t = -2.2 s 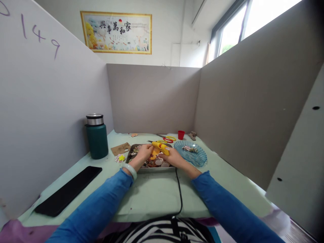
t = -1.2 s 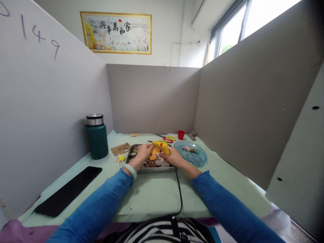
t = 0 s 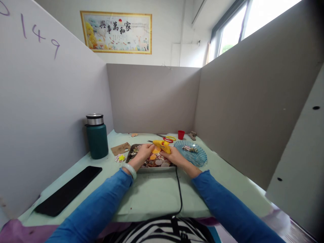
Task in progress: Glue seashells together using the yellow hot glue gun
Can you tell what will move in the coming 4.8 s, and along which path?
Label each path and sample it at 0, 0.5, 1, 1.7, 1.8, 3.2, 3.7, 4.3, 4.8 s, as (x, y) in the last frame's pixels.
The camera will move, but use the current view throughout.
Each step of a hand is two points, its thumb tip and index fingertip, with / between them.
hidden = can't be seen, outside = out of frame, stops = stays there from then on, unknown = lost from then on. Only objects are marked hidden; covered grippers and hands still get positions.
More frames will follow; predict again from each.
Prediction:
left hand: (155, 146)/(153, 151) (157, 147)/(155, 152) (154, 146)/(153, 150) (150, 145)/(149, 151) (150, 145)/(149, 151) (149, 144)/(150, 149) stops

